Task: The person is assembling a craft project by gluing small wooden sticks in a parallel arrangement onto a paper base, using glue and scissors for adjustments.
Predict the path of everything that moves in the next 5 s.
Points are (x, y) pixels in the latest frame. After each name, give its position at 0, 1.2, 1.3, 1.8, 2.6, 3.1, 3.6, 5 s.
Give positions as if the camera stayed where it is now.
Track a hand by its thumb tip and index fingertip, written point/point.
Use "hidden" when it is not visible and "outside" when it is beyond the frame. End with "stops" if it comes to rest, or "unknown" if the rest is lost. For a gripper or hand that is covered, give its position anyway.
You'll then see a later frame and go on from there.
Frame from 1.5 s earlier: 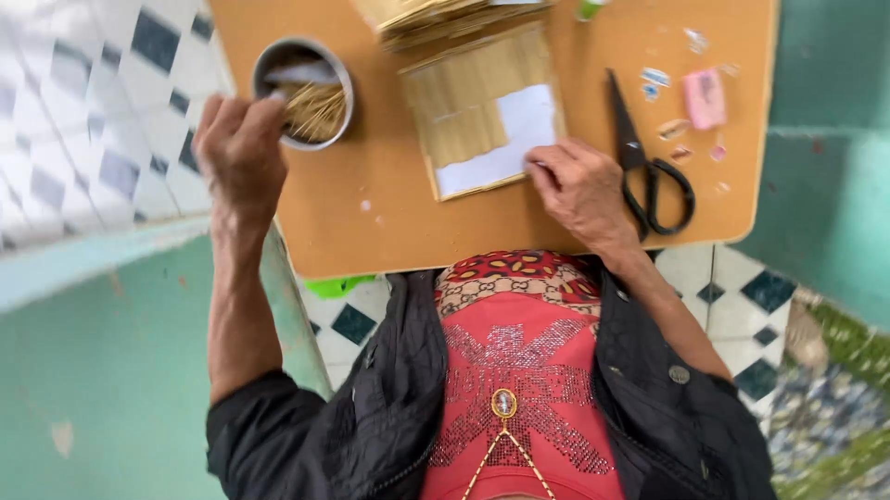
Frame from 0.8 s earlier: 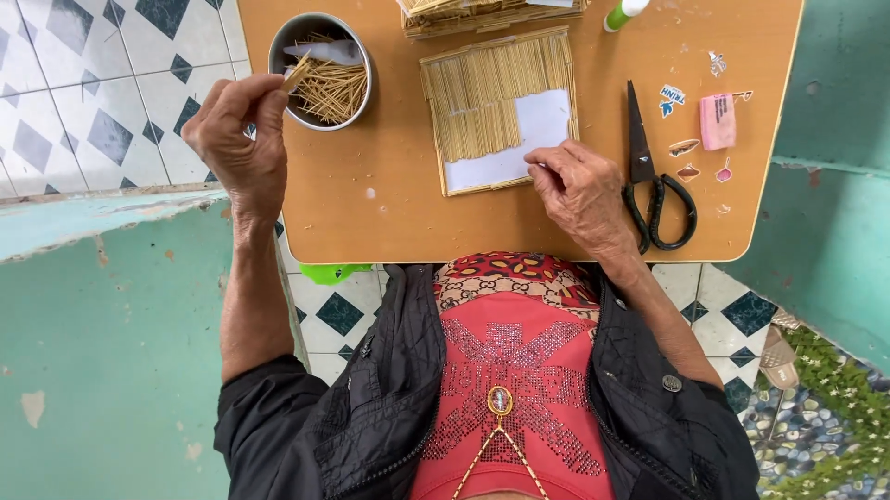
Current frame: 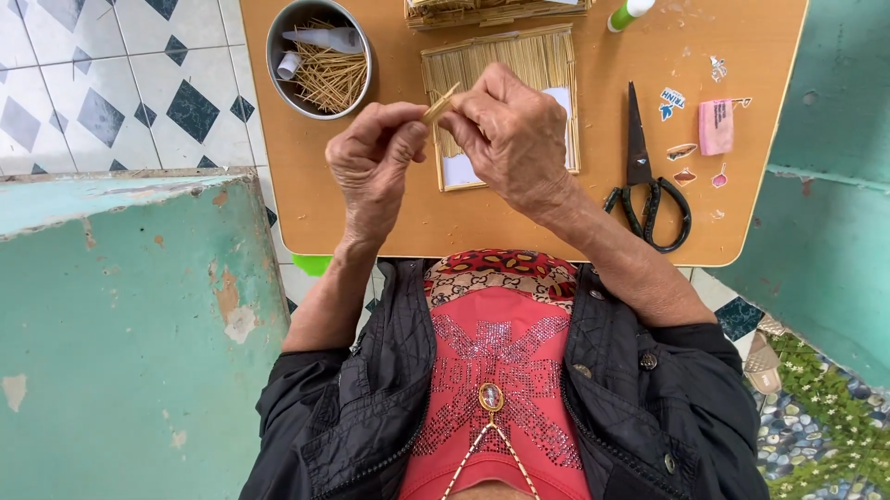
small bundle of wooden sticks: (439, 106) (516, 128) (518, 129) (518, 133) (539, 123) (543, 129) (567, 146) (690, 87)
left hand: (424, 120)/(424, 114) (502, 149)/(506, 148) (504, 148)/(508, 149) (506, 149)/(509, 150) (536, 140)/(536, 139) (534, 151)/(544, 136) (543, 168)/(553, 152) (533, 152)/(547, 147)
right hand: (435, 110)/(453, 109) (505, 133)/(512, 137) (507, 130)/(514, 136) (509, 134)/(515, 140) (538, 124)/(523, 115) (542, 139)/(530, 146) (548, 154)/(548, 148) (676, 76)/(672, 89)

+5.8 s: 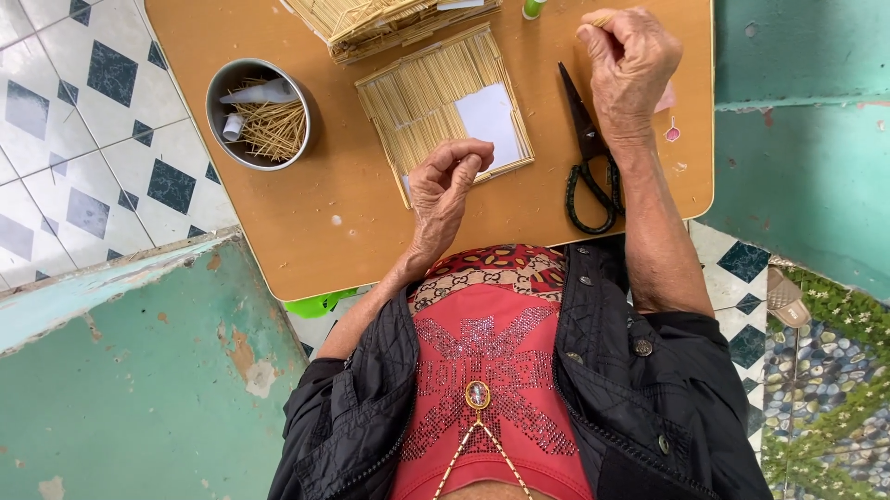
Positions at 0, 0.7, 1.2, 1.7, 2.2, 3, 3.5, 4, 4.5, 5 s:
small bundle of wooden sticks: (601, 22) (597, 21) (510, 119) (501, 132) (455, 124) (452, 121) (452, 118) (463, 131) (469, 132) (488, 158)
left hand: (476, 158)/(487, 151) (473, 157)/(484, 151) (486, 154)/(499, 131) (497, 147)/(503, 140) (460, 137)/(468, 132) (454, 132)/(459, 126) (451, 132)/(458, 127) (456, 151)/(469, 146) (468, 145)/(474, 141) (497, 166)/(499, 163)
right hand: (579, 18)/(584, 25) (577, 16)/(588, 24) (488, 131)/(494, 127) (482, 127)/(486, 133) (496, 190)/(502, 128) (540, 292)/(521, 252) unknown

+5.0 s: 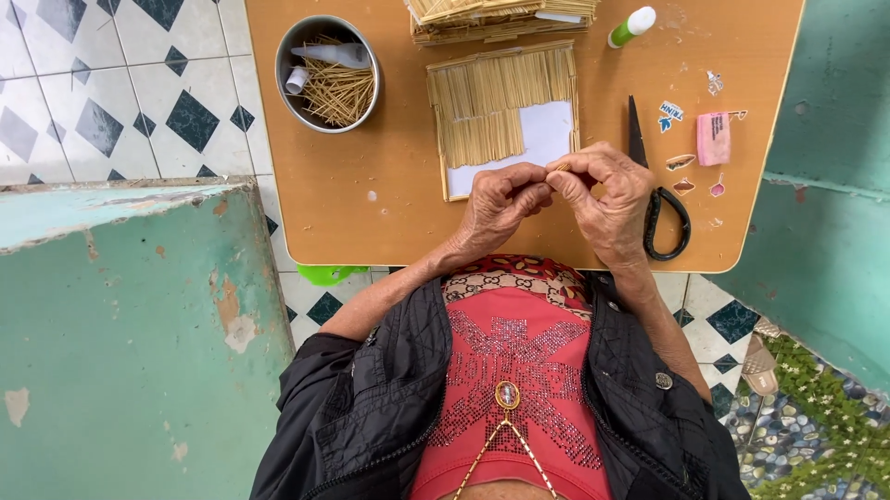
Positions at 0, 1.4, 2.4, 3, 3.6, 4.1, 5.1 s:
small bundle of wooden sticks: (548, 175) (570, 178) (576, 169) (573, 183) (571, 138) (576, 147) (569, 152)
pink eraser: (713, 139) (583, 162) (654, 138) (583, 154) (636, 126) (571, 167) (631, 145)
left hand: (552, 184)/(554, 181) (567, 172)/(572, 165) (561, 183)/(569, 185) (560, 189)/(563, 202) (555, 160)/(567, 167) (555, 170)/(573, 170) (550, 171)/(563, 184)
right hand: (549, 169)/(553, 165) (583, 162)/(599, 144) (645, 142)/(677, 109) (565, 191)/(564, 165) (614, 130)/(646, 101) (580, 158)/(588, 141) (606, 151)/(637, 122)

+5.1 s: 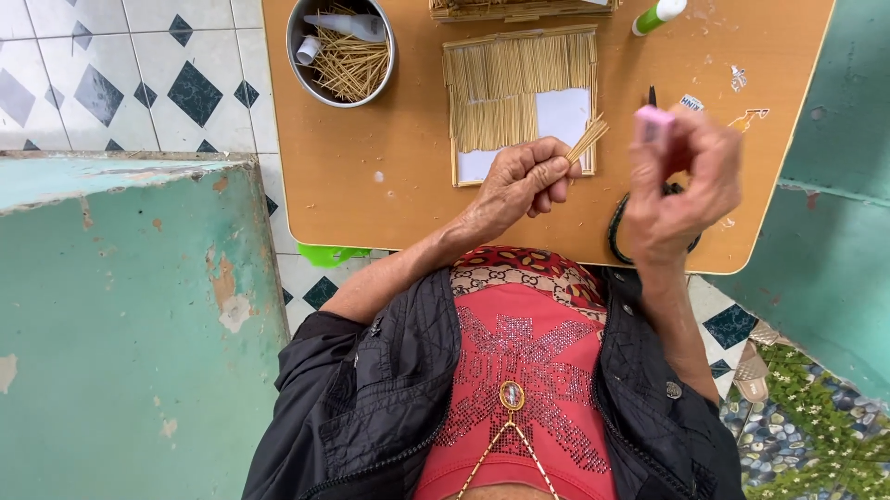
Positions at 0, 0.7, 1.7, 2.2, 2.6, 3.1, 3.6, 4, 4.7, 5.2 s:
small bundle of wooden sticks: (585, 140) (591, 157) (578, 157) (579, 186) (584, 176) (543, 144) stops
pink eraser: (654, 132) (641, 134) (733, 143) stops
left hand: (564, 159)/(576, 173) (568, 171)/(576, 181) (562, 172)/(572, 182) (578, 186)/(589, 189) (575, 191)/(584, 191) (540, 159)/(550, 161) stops
right hand: (626, 138)/(661, 109) (620, 134)/(647, 110) (712, 128)/(732, 122) (583, 167)/(586, 166) (579, 165)/(590, 153) (644, 135)/(647, 132) (572, 142)/(608, 150) (585, 146)/(603, 153) (592, 145)/(603, 155) (578, 143)/(601, 149)

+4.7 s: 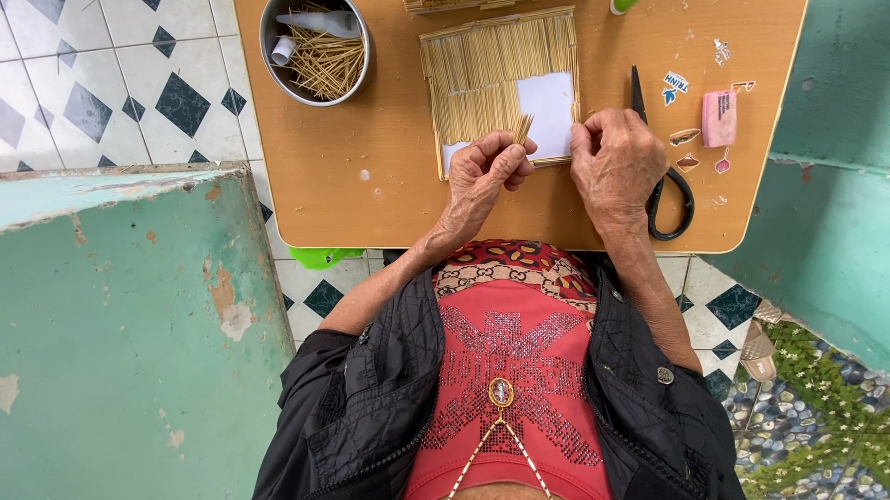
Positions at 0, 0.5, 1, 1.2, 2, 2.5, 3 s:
right hand: (580, 128)/(591, 137) (565, 127)/(589, 131) (576, 122)/(589, 133) (578, 121)/(589, 132) (590, 111)/(592, 126) (571, 125)/(592, 134) (573, 125)/(588, 136)

